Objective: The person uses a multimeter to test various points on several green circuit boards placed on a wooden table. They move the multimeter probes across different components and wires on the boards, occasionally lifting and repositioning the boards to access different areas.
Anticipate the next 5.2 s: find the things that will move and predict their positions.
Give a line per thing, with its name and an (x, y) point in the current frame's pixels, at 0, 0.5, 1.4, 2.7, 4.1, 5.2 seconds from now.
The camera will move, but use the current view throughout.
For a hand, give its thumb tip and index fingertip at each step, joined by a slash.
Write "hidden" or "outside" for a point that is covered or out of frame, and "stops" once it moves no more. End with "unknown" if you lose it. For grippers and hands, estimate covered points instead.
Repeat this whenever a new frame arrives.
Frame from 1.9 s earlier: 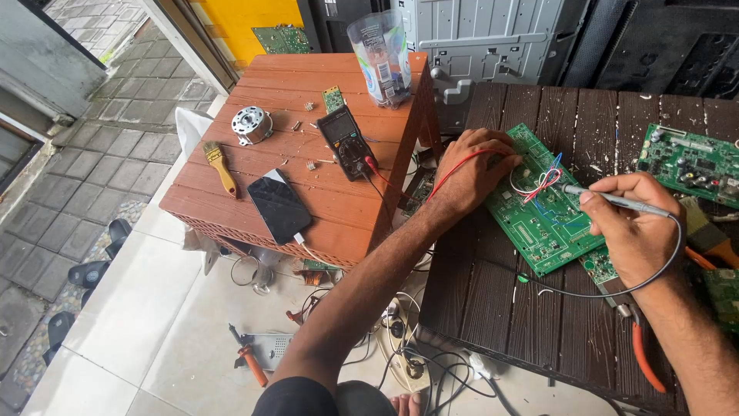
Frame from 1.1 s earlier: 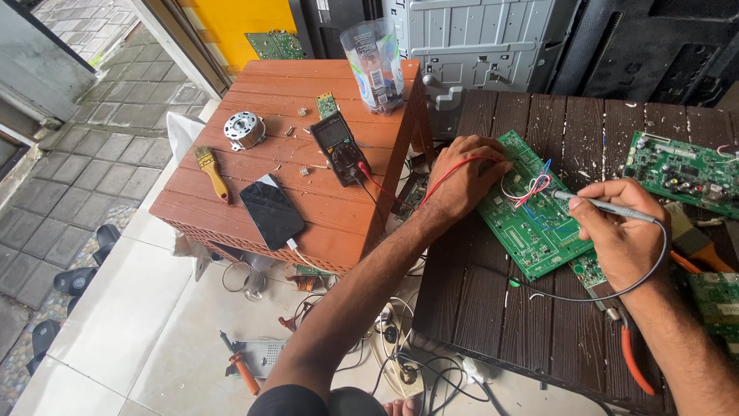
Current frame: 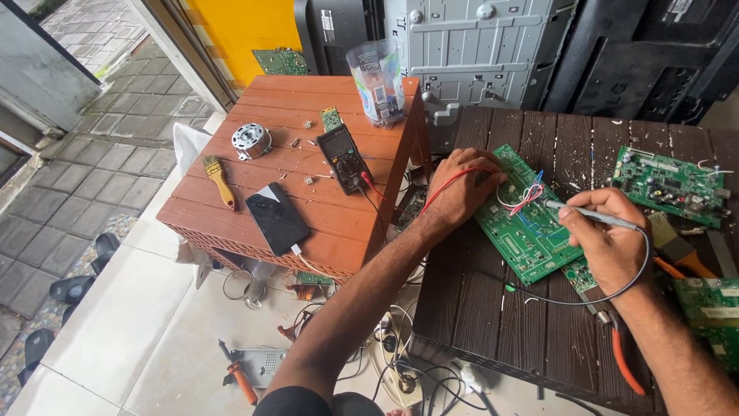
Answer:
red multimeter test lead: (453, 180) (450, 130) outside (678, 150) (618, 164) (584, 181)
grey multimeter probe with black cable: (591, 214) (649, 237) outside outside outside outside
left hand: (506, 176)/(500, 173) (506, 117)/(508, 120) outside outside outside (728, 222)/(721, 225)
right hand: (562, 209)/(571, 207) (616, 232)/(602, 231) outside outside outside (699, 223)/(707, 229)

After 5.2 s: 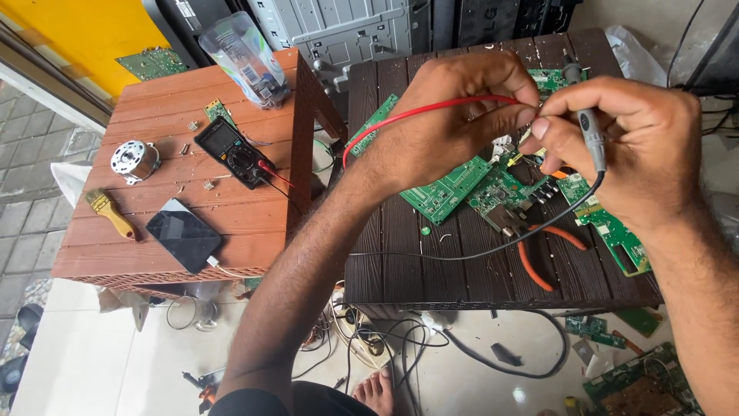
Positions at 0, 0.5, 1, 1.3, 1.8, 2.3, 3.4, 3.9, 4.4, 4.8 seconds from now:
red multimeter test lead: (427, 107) (366, 70) (345, 104) (344, 107) (344, 98) (341, 95) (324, 80) (280, 25) outside outside
grey multimeter probe with black cable: (587, 119) (651, 94) (561, 128) (542, 132) (517, 140) (512, 139) (513, 139) (485, 182) (709, 17) (665, 55)
left hand: (536, 111)/(532, 115) (474, 68)/(448, 81) (401, 112)/(396, 115) (402, 115)/(394, 119) (401, 117)/(391, 113) (399, 119)/(390, 116) (385, 90)/(380, 90) outside/(324, 4) outside (614, 31)/(606, 39)
right hand: (531, 120)/(539, 123) (643, 69)/(593, 61) (530, 131)/(531, 111) (516, 127)/(508, 134) (495, 132)/(487, 139) (495, 132)/(486, 137) (487, 135)/(482, 138) (464, 166)/(448, 154) (654, 9)/outside (614, 39)/(627, 22)

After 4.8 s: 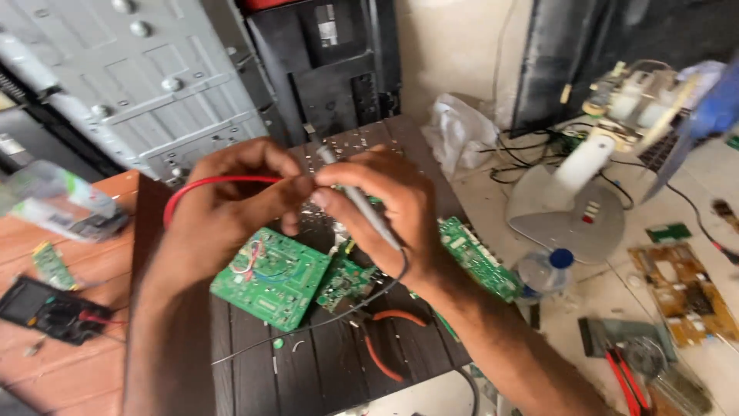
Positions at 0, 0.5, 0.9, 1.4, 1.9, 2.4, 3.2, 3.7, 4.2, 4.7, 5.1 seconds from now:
red multimeter test lead: (210, 180) (148, 229) (159, 224) (138, 214) (60, 248) (205, 259) (202, 232) (164, 232) (158, 227) (205, 231) (218, 230)
grey multimeter probe with black cable: (358, 199) (321, 244) (327, 248) (466, 233) (460, 208) (369, 233) (428, 198) (442, 187) (415, 218) (390, 233) (352, 254)
green circuit board with yellow outline marking: (469, 261) (469, 261) (469, 261) (449, 277) (448, 267) (358, 300) (327, 183) (363, 192) (368, 251) (361, 270) (361, 270)
left hand: (308, 189)/(308, 194) (250, 238)/(249, 233) (248, 226)/(246, 235) (219, 213)/(221, 219) (166, 234)/(157, 252) (291, 300)/(308, 299) (275, 209)/(293, 201) (248, 242)/(268, 233) (246, 218)/(246, 206) (292, 240)/(295, 226) (309, 238)/(311, 222)
right hand: (312, 194)/(317, 181) (258, 246)/(261, 240) (273, 247)/(283, 236) (452, 222)/(457, 216) (443, 198)/(447, 199) (332, 225)/(339, 220) (389, 185)/(391, 177) (406, 183)/(415, 163) (386, 224)/(391, 206) (374, 230)/(374, 216) (327, 248)/(322, 233)

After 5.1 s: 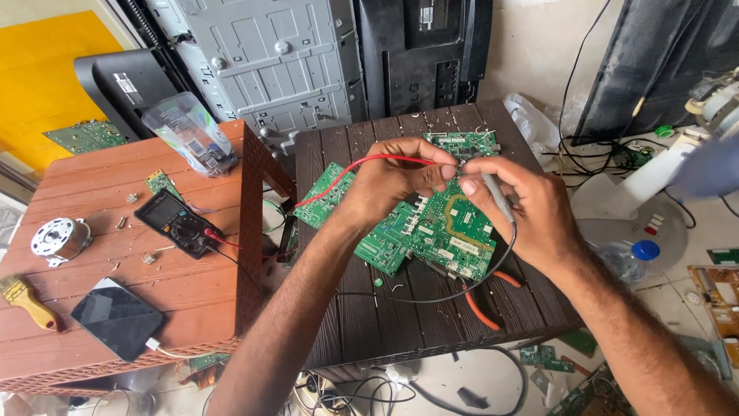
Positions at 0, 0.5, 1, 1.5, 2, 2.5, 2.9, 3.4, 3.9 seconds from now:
red multimeter test lead: (369, 158) (368, 165) (361, 169) (358, 165) (356, 173) (345, 187) stops
grey multimeter probe with black cable: (494, 192) (493, 199) (496, 194) (504, 183) (496, 188) (491, 206) (481, 207) (479, 216) (474, 212)
left hand: (455, 174)/(452, 164) (457, 177)/(445, 188) (450, 186)/(447, 180) (447, 173)/(440, 170) (443, 179)/(430, 186) (409, 219)/(393, 226) (412, 219)/(401, 228) (418, 225)/(413, 224) (412, 219)/(405, 232)
right hand: (472, 184)/(464, 172) (459, 181)/(458, 182) (454, 187)/(452, 189) (467, 179)/(469, 164) (464, 185)/(461, 182) (466, 203)/(458, 200) (456, 203)/(453, 212) (454, 206)/(452, 214) (466, 199)/(465, 205)

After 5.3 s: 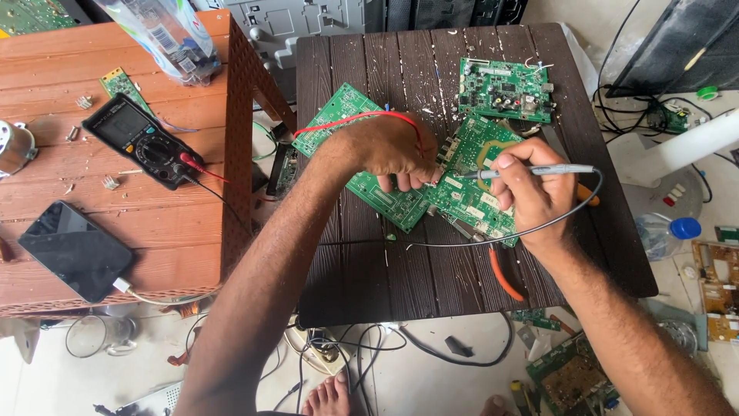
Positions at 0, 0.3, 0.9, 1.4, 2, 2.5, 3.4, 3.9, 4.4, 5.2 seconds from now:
red multimeter test lead: (369, 114) (370, 115) (366, 116) (370, 115) (366, 115) (369, 117) (368, 116) (366, 116) (361, 111) (400, 99)
grey multimeter probe with black cable: (533, 171) (532, 171) (529, 170) (519, 164) (526, 164) (531, 164) (534, 162) (531, 163) (559, 155) (598, 151)
left hand: (442, 183)/(432, 181) (442, 185)/(431, 180) (442, 185)/(430, 181) (442, 175)/(428, 182) (440, 176)/(430, 180) (440, 176)/(426, 182) (441, 176)/(426, 182) (441, 177)/(427, 182) (435, 177)/(424, 179) (538, 133)/(514, 148)
right hand: (501, 157)/(494, 168) (500, 157)/(493, 168) (500, 155)/(493, 166) (509, 151)/(504, 158) (508, 151)/(500, 158) (504, 153)/(499, 163) (505, 151)/(500, 160) (505, 152)/(499, 161) (538, 139)/(523, 146) (529, 140)/(537, 132)

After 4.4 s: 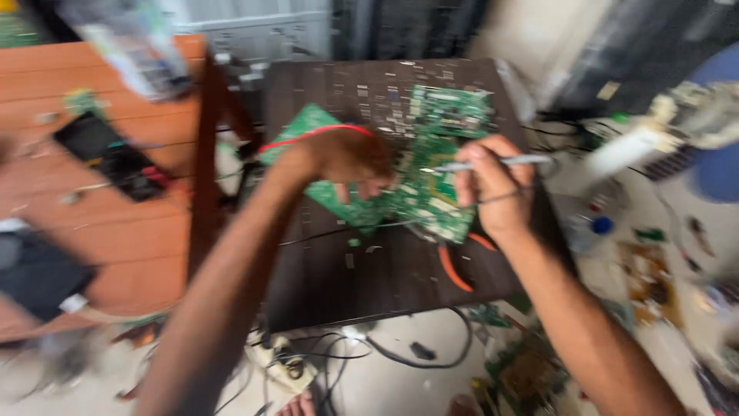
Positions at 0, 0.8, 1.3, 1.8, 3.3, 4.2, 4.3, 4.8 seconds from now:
red multimeter test lead: (323, 129) (355, 113) (354, 117) (335, 124) (334, 136) stops
grey multimeter probe with black cable: (491, 163) (508, 152) (517, 148) (533, 144) (472, 183) stops
left hand: (392, 185)/(383, 189) (460, 137)/(446, 151) (466, 146)/(456, 148) (422, 143)/(405, 156) (395, 170)/(393, 172) (396, 174)/(393, 178) (394, 174)/(391, 179) (396, 170)/(384, 184)
right hand: (473, 150)/(462, 156) (458, 145)/(464, 139) (473, 133)/(475, 151) (531, 112)/(480, 119) (444, 173)/(439, 179) stops

